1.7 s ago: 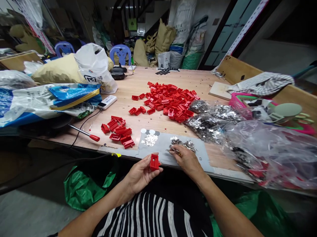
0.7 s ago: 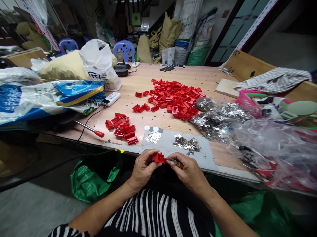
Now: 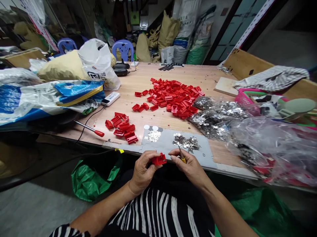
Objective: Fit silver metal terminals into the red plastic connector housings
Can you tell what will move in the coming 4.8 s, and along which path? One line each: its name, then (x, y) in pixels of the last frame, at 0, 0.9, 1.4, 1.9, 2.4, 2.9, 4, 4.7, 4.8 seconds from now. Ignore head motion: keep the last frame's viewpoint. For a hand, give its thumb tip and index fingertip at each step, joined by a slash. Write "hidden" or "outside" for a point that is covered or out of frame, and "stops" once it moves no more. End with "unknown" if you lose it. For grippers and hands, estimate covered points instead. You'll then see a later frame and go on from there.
red plastic connector housing: (159, 160) (164, 185) (149, 157) (145, 149) (145, 147) (149, 147) (155, 146) stops
small yellow-handled screwdriver: (182, 157) (180, 178) (168, 151) hidden hidden hidden (168, 146) (167, 152) (166, 153)
left hand: (160, 164)/(161, 155) (167, 192)/(170, 182) (150, 162)/(147, 154) (145, 153)/(144, 146) (148, 150)/(144, 143) (152, 150)/(146, 144) (157, 146)/(155, 137) (159, 146)/(157, 136) (159, 146)/(157, 136)
right hand: (171, 156)/(169, 155) (171, 183)/(166, 173) (159, 151)/(159, 148) (157, 137)/(158, 138) (159, 137)/(157, 138) (161, 136)/(162, 138) (161, 148)/(161, 152) (165, 151)/(160, 152) (166, 152)/(159, 151)

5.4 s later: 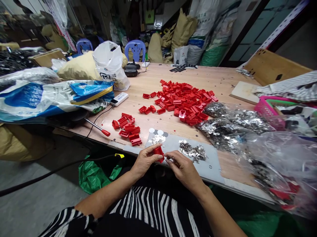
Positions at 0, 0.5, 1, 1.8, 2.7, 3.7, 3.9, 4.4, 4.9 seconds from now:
red plastic connector housing: (158, 153) (155, 154) (156, 153) (156, 154) (156, 154) (119, 124) (124, 124) hidden hidden
small yellow-handled screwdriver: (171, 159) (167, 158) (163, 159) hidden hidden hidden hidden hidden (167, 130)
left hand: (163, 156)/(162, 144) (159, 160)/(160, 150) (160, 159)/(162, 149) (158, 158)/(161, 150) (154, 147)/(157, 150) (122, 121)/(123, 122) (126, 124)/(125, 120) (128, 129)/(127, 122) (157, 144)/(153, 129)
right hand: (168, 160)/(163, 155) (167, 160)/(162, 156) (165, 160)/(160, 159) (163, 159)/(161, 160) (163, 158)/(157, 148) (159, 132)/(156, 130) (159, 121)/(158, 117) (164, 113)/(162, 112) (162, 131)/(161, 131)

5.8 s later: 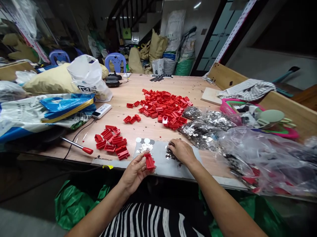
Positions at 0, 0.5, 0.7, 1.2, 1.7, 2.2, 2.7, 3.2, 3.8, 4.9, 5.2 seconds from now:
red plastic connector housing: (150, 162) (151, 162) (147, 161) (148, 163) (149, 165) (148, 168) (139, 160) (143, 164) (138, 162) (146, 161) (146, 160)
small yellow-handled screwdriver: (164, 144) (171, 147) (167, 155) (159, 163) (165, 162) (161, 164) (155, 155) (154, 160) (156, 154) (157, 152) (159, 156)
left hand: (148, 158)/(149, 151) (149, 161)/(150, 153) (152, 165)/(148, 156) (152, 167)/(151, 158) (152, 169)/(150, 160) (151, 172)/(149, 163) (142, 164)/(139, 156) (146, 168)/(145, 160) (141, 164)/(138, 158) (148, 164)/(146, 156) (148, 164)/(146, 155)
right hand: (170, 145)/(170, 146) (166, 147)/(166, 149) (160, 155)/(161, 157) (156, 163)/(154, 165) (157, 162)/(159, 162) (154, 166)/(155, 165) (148, 155)/(148, 156) (149, 162)/(147, 160) (154, 155)/(152, 155) (151, 154)/(153, 157) (152, 156)/(154, 159)

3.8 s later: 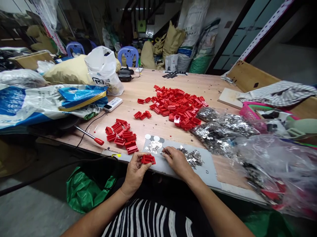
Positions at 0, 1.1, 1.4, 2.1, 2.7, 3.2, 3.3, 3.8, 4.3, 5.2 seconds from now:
red plastic connector housing: (148, 159) (156, 159) (156, 158) (155, 158) (152, 161) (152, 161) (152, 161) (150, 158) (151, 156) (124, 139)
small yellow-handled screwdriver: (166, 153) (168, 152) (169, 156) (170, 153) (162, 167) (158, 166) (157, 165) (164, 159) hidden hidden
left hand: (151, 162)/(148, 155) (158, 162)/(157, 155) (158, 162)/(157, 153) (158, 162)/(157, 153) (154, 166)/(158, 155) (153, 165)/(157, 157) (153, 165)/(157, 156) (152, 161)/(153, 153) (148, 152)/(147, 153) (130, 135)/(128, 137)
right hand: (164, 154)/(162, 153) (162, 153)/(163, 156) (162, 155)/(164, 159) (165, 155)/(163, 156) (163, 167)/(158, 166) (161, 167)/(157, 167) (161, 167)/(157, 168) (167, 162)/(163, 160) (158, 161)/(152, 150) (157, 150)/(152, 146)

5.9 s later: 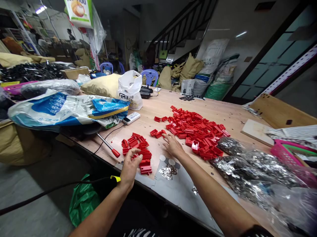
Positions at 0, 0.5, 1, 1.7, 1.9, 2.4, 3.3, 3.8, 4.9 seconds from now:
red plastic connector housing: hidden hidden (188, 151) (169, 191) (171, 193) (169, 191) (170, 191) (170, 193) (169, 190)
red plastic connector housing: (154, 133) (161, 137) (180, 148) stops
small yellow-handled screwdriver: hidden hidden hidden (200, 194) hidden hidden hidden hidden (192, 192)
silver metal terminal: hidden hidden hidden hidden hidden hidden hidden (191, 193) (184, 190)
left hand: (143, 154)/(140, 150) (146, 166)/(144, 161) (157, 173)/(155, 167) (172, 194)/(169, 184) (175, 196)/(169, 186) (173, 195)/(167, 186) (174, 196)/(168, 186) (175, 197)/(168, 186) (175, 198)/(171, 185)
right hand: (164, 143)/(163, 134) (166, 138)/(163, 136) (187, 150)/(185, 150) (191, 191)/(187, 187) (210, 191)/(207, 192) (203, 191)/(200, 190) (200, 193)/(198, 193) (198, 196)/(195, 190) (186, 189)/(185, 189)

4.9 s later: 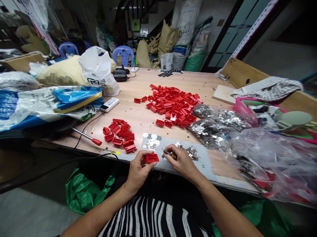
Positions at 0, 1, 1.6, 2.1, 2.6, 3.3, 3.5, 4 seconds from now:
red plastic connector housing: (151, 158) (151, 159) (151, 161) (152, 162) (152, 161) (153, 171) (153, 171) (145, 158)
small yellow-handled screwdriver: (171, 154) (164, 156) (161, 158) (161, 158) (165, 156) (164, 164) (162, 164) (162, 148)
silver metal terminal: (164, 155) (157, 154) (156, 157) hidden hidden hidden hidden hidden
left hand: (156, 162)/(152, 154) (153, 162)/(153, 153) (153, 163)/(153, 154) (154, 164)/(156, 156) (155, 164)/(155, 156) (158, 175)/(157, 166) (157, 178)/(154, 166) (149, 161)/(146, 153)
right hand: (166, 154)/(165, 154) (161, 156)/(160, 157) (160, 160)/(156, 160) (159, 160)/(156, 161) (158, 158)/(161, 158) (159, 168)/(162, 165) (159, 171)/(160, 167) (159, 148)/(158, 148)

